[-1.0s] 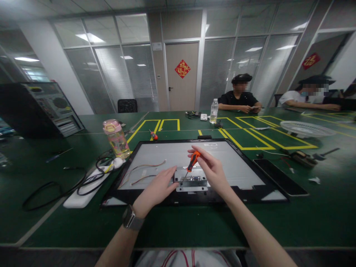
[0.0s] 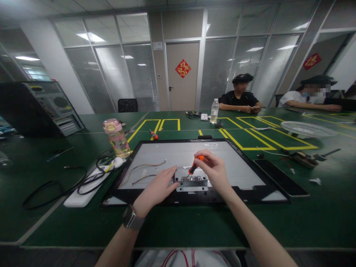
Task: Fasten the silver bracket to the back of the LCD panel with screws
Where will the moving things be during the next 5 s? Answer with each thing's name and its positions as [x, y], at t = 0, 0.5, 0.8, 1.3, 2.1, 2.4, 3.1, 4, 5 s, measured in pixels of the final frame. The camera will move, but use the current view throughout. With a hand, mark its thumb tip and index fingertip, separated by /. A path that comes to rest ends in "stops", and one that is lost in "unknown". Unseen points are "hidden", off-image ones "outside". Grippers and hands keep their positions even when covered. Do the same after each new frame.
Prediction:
right hand: [196, 160]/[194, 157] [197, 159]/[192, 156] [197, 159]/[191, 155] [198, 159]/[192, 158] [197, 160]/[190, 153] [195, 161]/[190, 154] [197, 160]/[191, 156] [196, 160]/[193, 148] [196, 160]/[192, 150]

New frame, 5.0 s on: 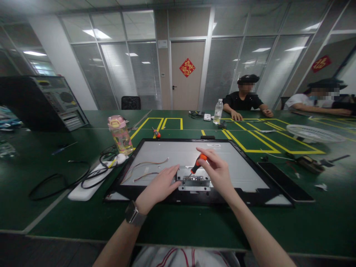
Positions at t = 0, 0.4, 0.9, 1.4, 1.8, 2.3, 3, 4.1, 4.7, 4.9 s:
orange and black screwdriver: [196, 168] [194, 166] [194, 166] [193, 167] [194, 167] [194, 167] [194, 167] [195, 165] [196, 163] [206, 160]
right hand: [200, 159]/[196, 150] [201, 158]/[196, 152] [201, 158]/[195, 150] [201, 160]/[195, 153] [200, 160]/[195, 154] [201, 161]/[194, 157] [199, 161]/[194, 153] [200, 160]/[195, 150] [200, 159]/[199, 146] [210, 151]/[212, 144]

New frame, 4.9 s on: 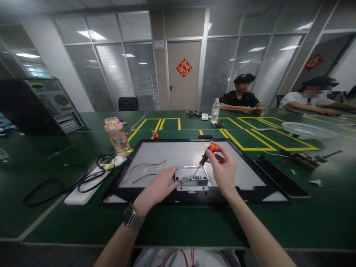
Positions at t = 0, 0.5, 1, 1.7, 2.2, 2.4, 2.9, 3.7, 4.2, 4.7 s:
right hand: [207, 151]/[209, 144] [211, 150]/[213, 145] [207, 152]/[208, 147] [209, 154]/[207, 147] [211, 151]/[204, 146] [207, 153]/[205, 152] [209, 154]/[203, 149] [211, 153]/[205, 147] [211, 153]/[205, 147] [209, 155]/[203, 149]

